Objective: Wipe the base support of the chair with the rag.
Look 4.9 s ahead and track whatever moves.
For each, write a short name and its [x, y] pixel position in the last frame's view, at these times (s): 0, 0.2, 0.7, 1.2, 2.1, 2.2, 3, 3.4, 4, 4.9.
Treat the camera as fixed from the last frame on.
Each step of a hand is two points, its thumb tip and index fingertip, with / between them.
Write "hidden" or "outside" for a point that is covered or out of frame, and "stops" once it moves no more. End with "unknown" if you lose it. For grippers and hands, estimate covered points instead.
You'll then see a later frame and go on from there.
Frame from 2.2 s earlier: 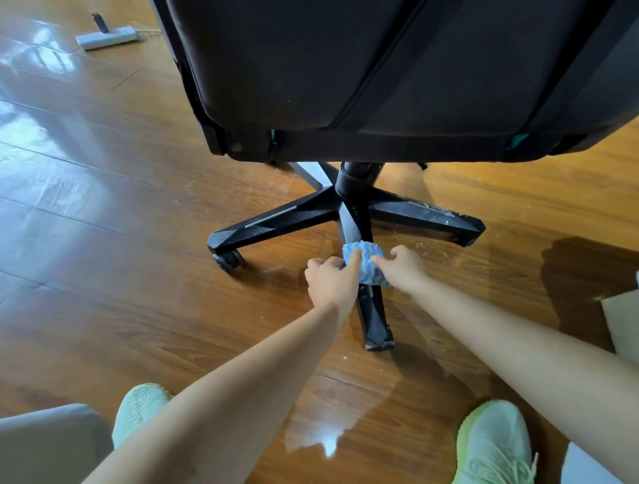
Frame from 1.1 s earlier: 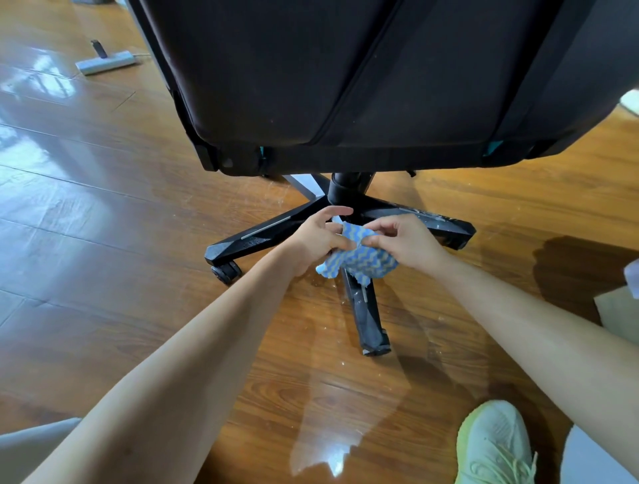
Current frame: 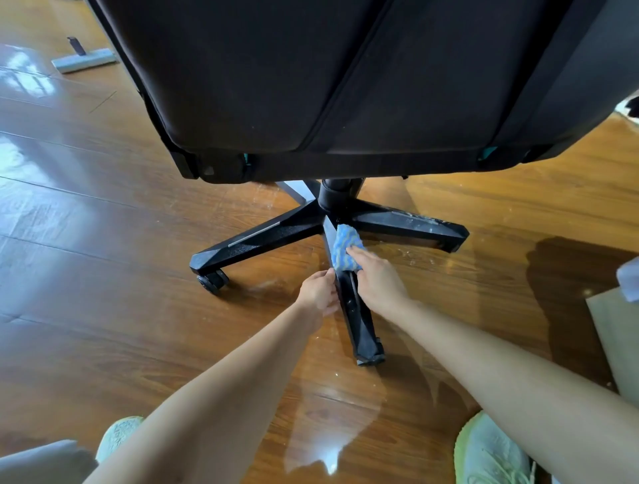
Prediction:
blue and white patterned rag: [346, 248] [351, 268] [346, 247] [340, 239] [327, 230] [335, 258] [342, 259] [350, 289] [348, 279] [361, 317]
left hand: [334, 272]/[340, 274] [340, 264]/[330, 255] [340, 269]/[325, 253] [331, 282]/[341, 281] [306, 268]/[327, 271] [307, 272]/[330, 279] [309, 272]/[338, 297] [318, 282]/[344, 306] [322, 283]/[341, 300] [307, 280]/[314, 295]
right hand: [367, 270]/[350, 246] [372, 300]/[355, 270] [364, 271]/[352, 245] [350, 271]/[332, 243] [332, 265]/[330, 262] [350, 288]/[341, 284] [372, 283]/[336, 262] [384, 305]/[346, 294] [369, 302]/[335, 292] [369, 349]/[366, 353]

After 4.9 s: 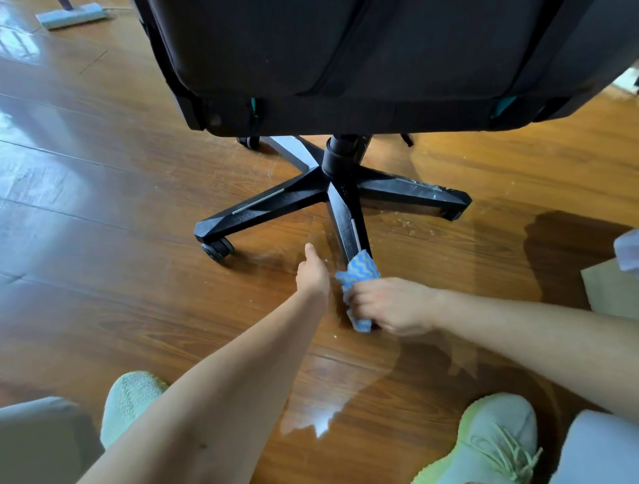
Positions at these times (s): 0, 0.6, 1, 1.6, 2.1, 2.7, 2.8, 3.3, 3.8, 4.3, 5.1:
blue and white patterned rag: [359, 282] [372, 290] [355, 231] [335, 197] [325, 203] [324, 197] [327, 184] [331, 256] [330, 271] [333, 215] [336, 193]
black office chair with wheeled base: [339, 175] [339, 175] [339, 175] [331, 172] [326, 170] [327, 166] [326, 164] [325, 168] [324, 173] [327, 167] [330, 160]
left hand: [307, 246]/[314, 262] [343, 247]/[361, 265] [340, 249]/[356, 263] [321, 253]/[330, 258] [335, 254]/[317, 234] [326, 245]/[308, 233] [321, 244]/[304, 233] [314, 247]/[304, 235] [314, 248]/[302, 237] [309, 227]/[301, 219] [320, 229]/[302, 217]
right hand: [366, 312]/[363, 316] [404, 309]/[371, 299] [373, 263]/[356, 232] [345, 215]/[341, 193] [336, 224]/[332, 199] [331, 222]/[330, 193] [328, 206]/[331, 181] [337, 288]/[330, 259] [331, 305]/[320, 291] [336, 223]/[330, 222] [334, 206]/[342, 189]

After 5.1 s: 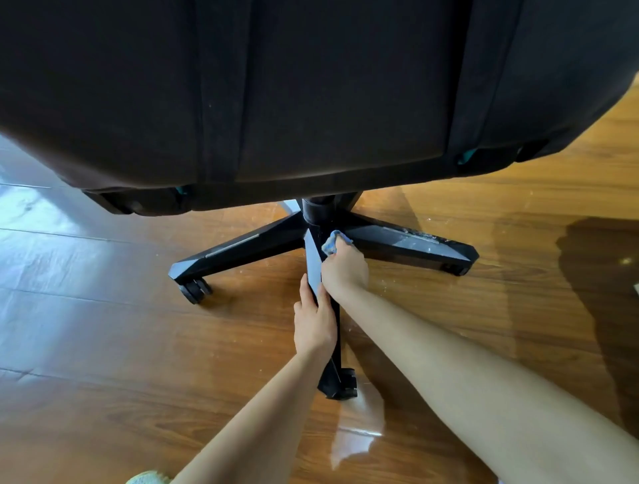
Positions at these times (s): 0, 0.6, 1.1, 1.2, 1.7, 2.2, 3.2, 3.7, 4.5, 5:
blue and white patterned rag: [334, 242] [375, 319] [378, 269] [385, 265] [367, 259] [290, 236] [328, 281] [301, 264] [297, 272] [308, 286]
black office chair with wheeled base: [319, 217] [321, 218] [322, 225] [316, 229] [293, 237] [284, 240] stops
left hand: [322, 285]/[303, 272] [343, 312]/[320, 297] [325, 327]/[301, 304] [302, 330]/[282, 304] [214, 299]/[214, 276] [293, 294]/[299, 307] [312, 268]/[307, 268] [294, 289]/[287, 281] [303, 299]/[297, 271] [306, 303]/[293, 274]
right hand: [335, 257]/[341, 236] [374, 295]/[370, 304] [370, 246]/[371, 249] [371, 243]/[371, 243] [339, 227]/[353, 235] [301, 228]/[307, 235] [329, 263]/[322, 260] [332, 289]/[306, 265] [326, 291]/[296, 261] [346, 310]/[308, 281]

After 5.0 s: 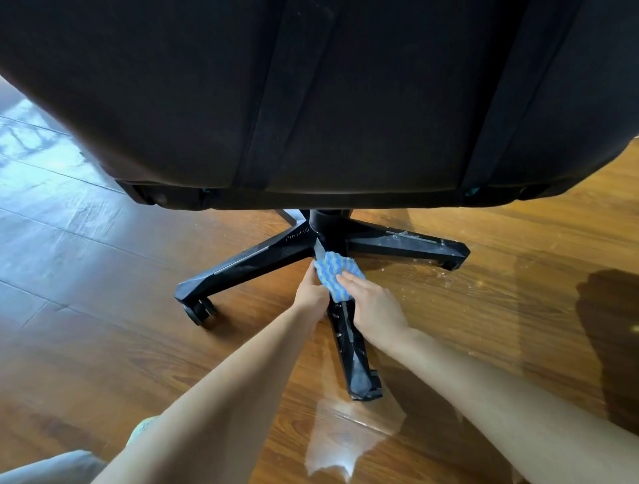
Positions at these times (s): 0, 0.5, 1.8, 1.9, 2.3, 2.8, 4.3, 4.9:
blue and white patterned rag: [338, 274] [341, 276] [348, 300] [341, 274] [352, 328] [354, 354] [343, 329] [334, 286]
left hand: [333, 291]/[324, 262] [332, 278]/[316, 255] [333, 284]/[318, 264] [331, 285]/[316, 266] [332, 283]/[320, 286] [315, 307]/[333, 320] [297, 298]/[320, 317] [301, 299]/[306, 302]
right hand: [370, 304]/[339, 271] [372, 298]/[348, 275] [380, 317]/[352, 290] [372, 293]/[348, 268] [388, 355]/[359, 324] [390, 384]/[363, 350] [355, 382]/[338, 348] [335, 324]/[318, 306]

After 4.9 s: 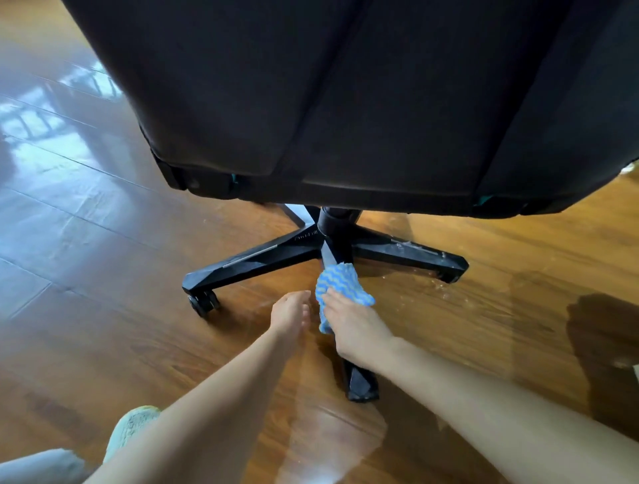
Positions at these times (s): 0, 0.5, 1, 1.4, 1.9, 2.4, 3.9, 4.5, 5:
blue and white patterned rag: [340, 287] [337, 265] [337, 271] [332, 263] [295, 266] [308, 266] [340, 318] [359, 354] [363, 372]
left hand: [307, 298]/[310, 302] [302, 294]/[305, 287] [295, 299]/[304, 292] [297, 307]/[307, 299] [288, 304]/[298, 300] [292, 307]/[300, 302] [321, 298]/[328, 307] [341, 287]/[338, 304] [341, 290]/[333, 296]
right hand: [339, 324]/[322, 306] [322, 291]/[315, 278] [325, 306]/[324, 305] [320, 300]/[324, 301] [310, 280]/[308, 278] [316, 279]/[316, 273] [362, 325]/[347, 312] [388, 358]/[369, 345] [380, 392]/[377, 375]

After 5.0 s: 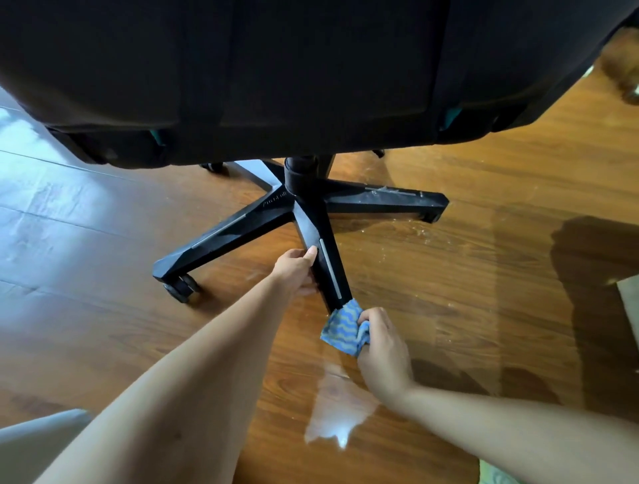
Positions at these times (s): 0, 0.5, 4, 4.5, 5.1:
blue and white patterned rag: [345, 328] [318, 211] [460, 240] [448, 227] [413, 238]
black office chair with wheeled base: [305, 187] [305, 184] [425, 190] [430, 186] [430, 186]
left hand: [315, 249]/[309, 257] [313, 247]/[296, 239] [327, 212]/[324, 188] [369, 235]/[372, 240] [392, 269]/[398, 276]
right hand: [364, 345]/[359, 329] [334, 215]/[326, 210] [453, 215]/[455, 203] [463, 199]/[463, 207] [422, 273]/[414, 248]

